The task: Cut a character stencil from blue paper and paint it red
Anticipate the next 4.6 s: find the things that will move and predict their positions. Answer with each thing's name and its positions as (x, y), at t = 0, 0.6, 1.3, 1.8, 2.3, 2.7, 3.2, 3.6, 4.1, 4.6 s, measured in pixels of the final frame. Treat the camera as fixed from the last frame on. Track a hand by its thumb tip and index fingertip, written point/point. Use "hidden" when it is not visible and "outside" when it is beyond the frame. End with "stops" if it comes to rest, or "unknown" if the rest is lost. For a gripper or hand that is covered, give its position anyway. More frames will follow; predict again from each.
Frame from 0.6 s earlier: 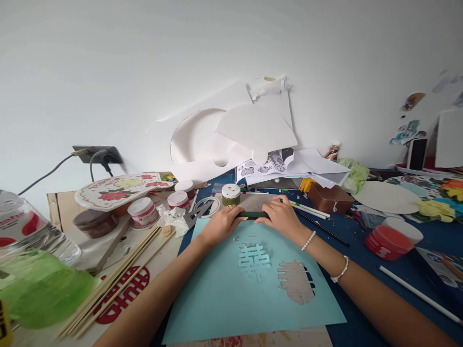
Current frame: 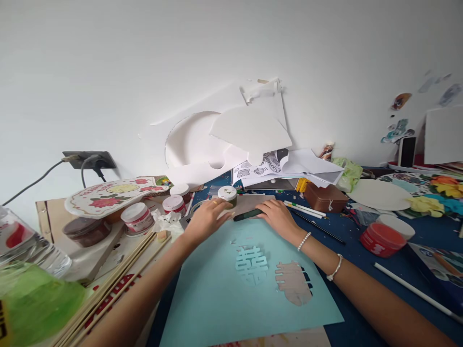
red paint jar: (174, 207) (174, 207) (174, 207) (178, 204) (186, 193) (220, 211) (237, 216) (244, 210) (245, 218) (246, 224)
white jar lid with red paint inside: (173, 202) (173, 202) (173, 202) (178, 200) (185, 190) (215, 204) (236, 210) (245, 201) (252, 212) (251, 218)
left hand: (232, 212)/(231, 209) (145, 200)/(132, 195) unknown
right hand: (259, 214)/(256, 210) (261, 213)/(254, 208) (265, 213)/(254, 207) (264, 212)/(254, 207) (263, 211)/(255, 203) (254, 248)/(242, 230) (237, 233)/(239, 215) (243, 217)/(240, 210) (247, 209)/(257, 211) (245, 214)/(253, 215)

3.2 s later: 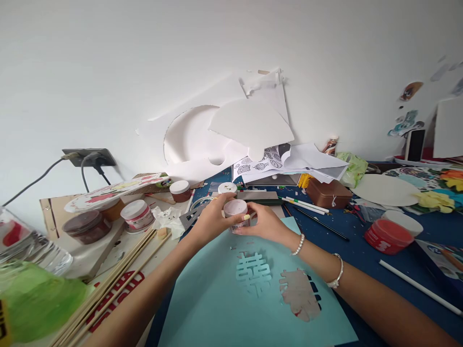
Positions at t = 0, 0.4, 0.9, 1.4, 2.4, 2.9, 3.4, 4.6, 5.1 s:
red paint jar: (236, 213) (243, 208) (244, 216) (245, 222) (241, 221) (233, 215) (227, 210) (231, 214) (232, 215)
white jar lid with red paint inside: (234, 207) (244, 198) (252, 209) (251, 215) (268, 198) (275, 199) (270, 211) (262, 212) (262, 212)
thin black paintbrush: (322, 225) (322, 225) (322, 225) (322, 225) (322, 225) hidden hidden hidden (295, 205)
left hand: (245, 216)/(236, 196) (249, 223)/(244, 207) (245, 227)/(249, 203) (251, 232)/(249, 214) (252, 241)/(250, 216) (243, 227)/(238, 205) (238, 217)/(231, 208) (240, 225)/(234, 203) (241, 228)/(235, 203)
right hand: (236, 230)/(238, 212) (243, 215)/(240, 206) (247, 206)/(257, 208) (245, 211)/(253, 212) (276, 185)/(259, 193) (278, 201)/(272, 190) (271, 219)/(266, 204) (300, 212)/(299, 209) (284, 189)/(283, 187)

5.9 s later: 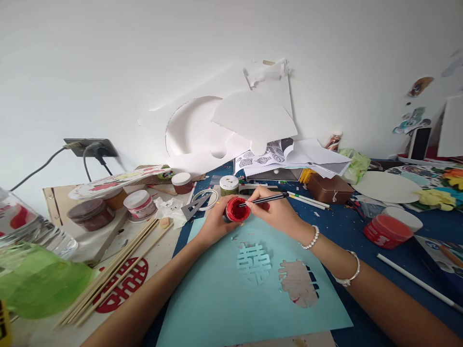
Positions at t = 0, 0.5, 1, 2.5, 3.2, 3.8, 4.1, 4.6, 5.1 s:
thin black paintbrush: (265, 200) (262, 204) (275, 186) (288, 210) (290, 231) stops
blue paper character cutout: (253, 262) (253, 262) (253, 262) (255, 256) (265, 258) stops
left hand: (244, 223)/(241, 198) (244, 222)/(243, 200) (244, 222)/(239, 197) (266, 314)/(277, 272) (276, 293)/(282, 282) stops
right hand: (251, 204)/(253, 207) (247, 209)/(247, 211) (257, 191)/(261, 196) (271, 213)/(267, 214) (262, 238)/(264, 238) (262, 240)/(271, 247) (262, 242)/(270, 247) stops

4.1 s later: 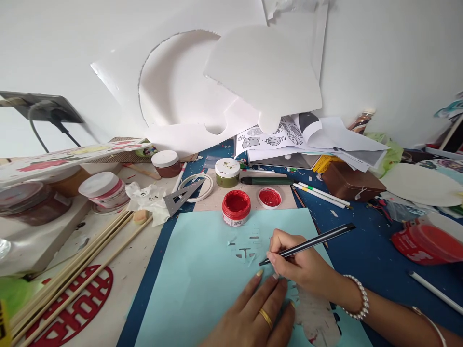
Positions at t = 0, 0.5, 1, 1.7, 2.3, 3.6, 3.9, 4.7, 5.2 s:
left hand: (286, 324)/(291, 310) (286, 328)/(293, 309) (286, 328)/(292, 309) (288, 323)/(293, 304) (286, 324)/(293, 308) (285, 327)/(292, 311) (284, 328)/(293, 309) (284, 326)/(292, 310) (288, 335)/(293, 309)
right hand: (268, 255)/(279, 263) (269, 257)/(280, 264) (268, 258)/(279, 265) (266, 263)/(276, 268) (267, 262)/(276, 267) (268, 264)/(277, 269) (267, 264)/(276, 269) (268, 265)/(277, 269) (269, 258)/(279, 265)

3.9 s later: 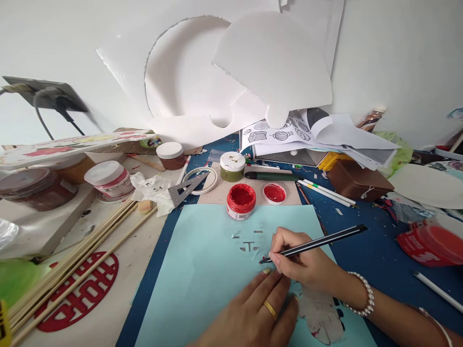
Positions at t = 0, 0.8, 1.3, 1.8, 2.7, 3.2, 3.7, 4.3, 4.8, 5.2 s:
left hand: (288, 320)/(296, 302) (288, 318)/(295, 303) (291, 327)/(296, 302) (294, 330)/(297, 301) (295, 330)/(296, 301) (301, 336)/(298, 302) (290, 319)/(297, 304) (295, 327)/(297, 304) stops

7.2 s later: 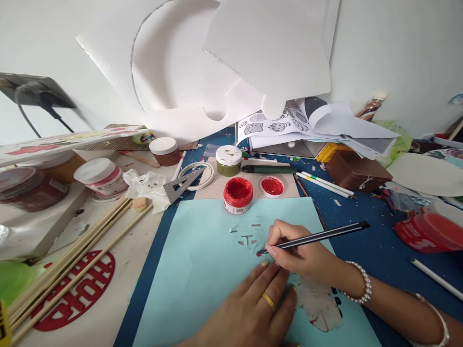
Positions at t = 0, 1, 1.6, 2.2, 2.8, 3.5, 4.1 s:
left hand: (306, 337)/(296, 292) outside/(296, 294) outside/(296, 294) outside/(295, 294) (305, 344)/(295, 292) stops

